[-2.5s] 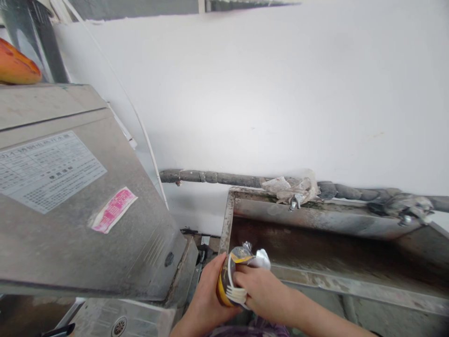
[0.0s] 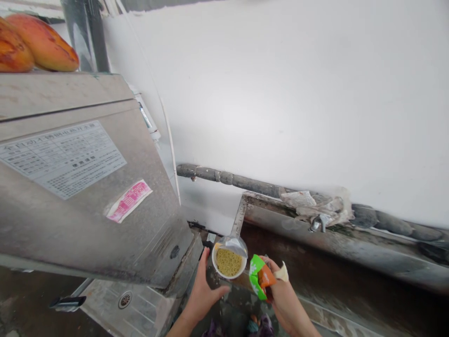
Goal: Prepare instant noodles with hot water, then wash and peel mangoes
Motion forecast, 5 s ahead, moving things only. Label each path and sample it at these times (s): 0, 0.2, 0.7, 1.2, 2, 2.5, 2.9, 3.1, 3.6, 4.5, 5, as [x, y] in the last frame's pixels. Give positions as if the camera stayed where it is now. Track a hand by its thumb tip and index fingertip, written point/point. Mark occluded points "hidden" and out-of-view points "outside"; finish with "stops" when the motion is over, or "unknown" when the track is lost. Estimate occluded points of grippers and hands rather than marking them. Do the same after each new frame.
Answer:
white plastic fork: [282, 273] [278, 286] [283, 297] [266, 301] [259, 308] [239, 324] [231, 322] [225, 316] [229, 298] [226, 296] [232, 261]
green seasoning packet: [256, 276] [249, 285] [225, 293] [224, 327] [209, 336] outside [212, 334] [211, 332] [208, 322] [218, 330] [197, 336]
orange seasoning packet: [266, 278] [260, 285] [250, 293] [236, 289] [224, 315] [227, 319] [220, 297] [218, 287] [219, 299] [217, 310] [215, 318]
clear silvery seasoning packet: [264, 265] [262, 267] [264, 280] [248, 286] [237, 290] [232, 291] [231, 289] [229, 287] [223, 282] [223, 279] [233, 286]
left hand: [226, 284]/[206, 250] [246, 327]/[225, 267] [218, 283]/[223, 270] [234, 304]/[234, 274] [226, 283]/[231, 285] [226, 291]/[230, 299] [227, 291]/[226, 303] [227, 283]/[224, 293] [222, 276]/[222, 281] [227, 276]/[225, 283] [226, 291]/[225, 279]
right hand: [261, 267]/[256, 260] [255, 276]/[253, 269] [261, 280]/[255, 275] [246, 282]/[241, 275] [238, 297]/[230, 289] [234, 288]/[234, 292] [234, 291]/[231, 294] [232, 285]/[229, 290] [228, 281]/[230, 288] [236, 284]/[231, 288] [234, 266]/[228, 270]

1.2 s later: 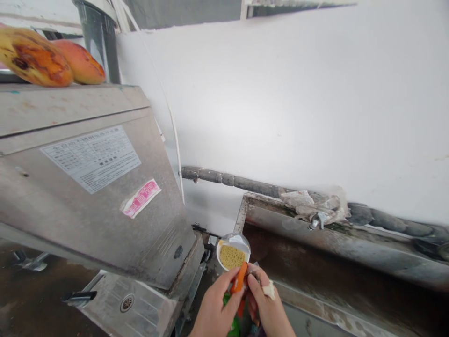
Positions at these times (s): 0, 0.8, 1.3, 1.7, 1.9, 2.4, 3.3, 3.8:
white plastic fork: [269, 290] [263, 294] [245, 311] [236, 311] [231, 305] [234, 289] [231, 288] [236, 255]
green seasoning packet: [231, 314] [217, 321] [224, 323] [220, 320] [218, 318] [216, 310] [225, 316] [206, 323]
orange seasoning packet: [241, 280] [230, 302] [233, 307] [226, 287] [224, 278] [225, 289] [223, 299] [222, 306]
clear silvery seasoning packet: [252, 277] [242, 280] [237, 282] [235, 281] [234, 279] [229, 274] [228, 271] [238, 277]
left hand: [240, 293]/[239, 267] [231, 273]/[236, 276] [232, 281]/[235, 289] [233, 282]/[231, 292] [233, 275]/[229, 283] [228, 268]/[228, 273] [232, 267]/[230, 274] [231, 281]/[230, 271]
right hand: [250, 273]/[244, 269] [243, 284]/[235, 279] [239, 279]/[239, 283] [238, 283]/[236, 286] [237, 277]/[234, 282] [233, 274]/[235, 280] [240, 277]/[236, 280] [238, 259]/[233, 263]

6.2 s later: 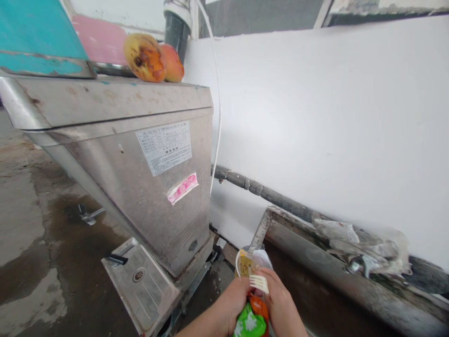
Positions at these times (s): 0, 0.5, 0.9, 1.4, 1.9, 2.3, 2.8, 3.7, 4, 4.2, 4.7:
white plastic fork: [259, 283] [292, 284] [282, 284] [271, 291] [251, 307] [254, 306] [263, 289] [256, 290] [258, 294] [259, 294] [281, 281]
green seasoning packet: [249, 324] [226, 300] [238, 287] [238, 311] [248, 329] [245, 322] [250, 313] [249, 313] [254, 314] [254, 316] [242, 324]
orange seasoning packet: [259, 306] [235, 279] [253, 273] [257, 294] [245, 289] [254, 290] [257, 277] [260, 278] [261, 279] [261, 279] [259, 288]
left hand: [260, 284]/[262, 289] [232, 249]/[236, 261] [247, 251]/[247, 252] [253, 275]/[258, 287] [253, 287]/[250, 297] [257, 277]/[253, 281] [257, 267]/[261, 274] [258, 267]/[257, 276] [258, 266]/[254, 274] [256, 264]/[253, 272] [257, 281]/[258, 286]
right hand: [261, 286]/[252, 279] [275, 275]/[271, 269] [270, 273]/[265, 257] [266, 282]/[260, 286] [258, 295]/[254, 303] [257, 289]/[254, 298] [261, 276]/[258, 281] [260, 277]/[257, 284] [261, 278]/[258, 280] [262, 275]/[259, 279] [278, 278]/[272, 262]

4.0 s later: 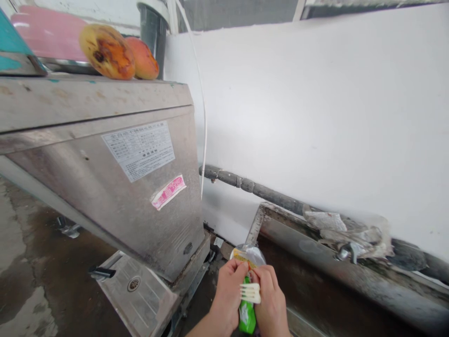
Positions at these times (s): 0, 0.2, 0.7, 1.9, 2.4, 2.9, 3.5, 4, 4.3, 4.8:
white plastic fork: [250, 293] [251, 292] [273, 277] [252, 276] [249, 278] [265, 295] [276, 294] [262, 278] [263, 274] [254, 277]
green seasoning packet: [247, 314] [247, 315] [235, 325] [244, 331] [245, 332] [241, 331] [235, 330] [230, 332] [217, 311] [226, 308]
orange seasoning packet: [253, 277] [253, 277] [252, 286] [255, 278] [254, 275] [256, 282] [256, 287] [252, 298] [251, 287] [249, 296]
left hand: [250, 264]/[247, 272] [248, 262]/[245, 270] [249, 280]/[251, 284] [247, 285]/[253, 302] [247, 284]/[256, 294] [248, 283]/[255, 288] [251, 283]/[250, 277] [247, 288]/[253, 285] [234, 270]/[241, 264] [240, 272]/[243, 280]
right hand: [254, 276]/[251, 278] [254, 273]/[252, 277] [270, 274]/[264, 258] [253, 280]/[249, 277] [251, 286]/[249, 281] [263, 292]/[258, 279] [263, 291]/[261, 282] [262, 279]/[257, 280] [262, 277]/[261, 285] [256, 279]/[254, 286]

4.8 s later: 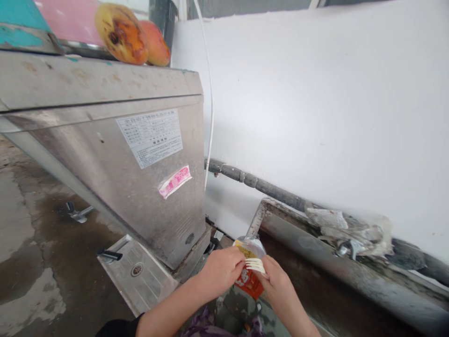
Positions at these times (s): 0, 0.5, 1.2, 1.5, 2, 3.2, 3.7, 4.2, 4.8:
white plastic fork: [255, 266] [268, 268] [273, 271] [276, 271] [272, 249] [259, 261] [257, 265] [250, 265] [253, 263]
green seasoning packet: [228, 293] [236, 290] [240, 294] [243, 292] [229, 305] [238, 317] [241, 306] [244, 307] [249, 325]
orange seasoning packet: [250, 283] [250, 271] [251, 270] [251, 270] [252, 269] [252, 274] [249, 275] [249, 276] [247, 262]
left hand: [242, 261]/[245, 269] [239, 254]/[243, 262] [240, 257]/[242, 262] [242, 255]/[241, 261] [243, 271]/[241, 255] [249, 275]/[247, 270] [246, 266]/[246, 271] [248, 269]/[254, 270] [250, 280]/[258, 265]
right hand: [257, 268]/[255, 275] [254, 263]/[250, 265] [255, 268]/[253, 268] [256, 266]/[256, 268] [260, 252]/[257, 256] [260, 266]/[255, 262] [259, 275]/[253, 263] [254, 273]/[247, 264] [255, 272]/[249, 264]

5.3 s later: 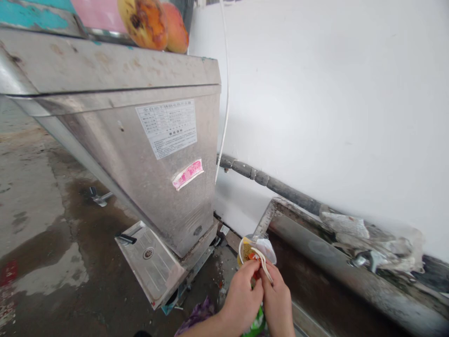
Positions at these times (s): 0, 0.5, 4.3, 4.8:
left hand: [259, 280]/[268, 264] [261, 292]/[264, 262] unknown

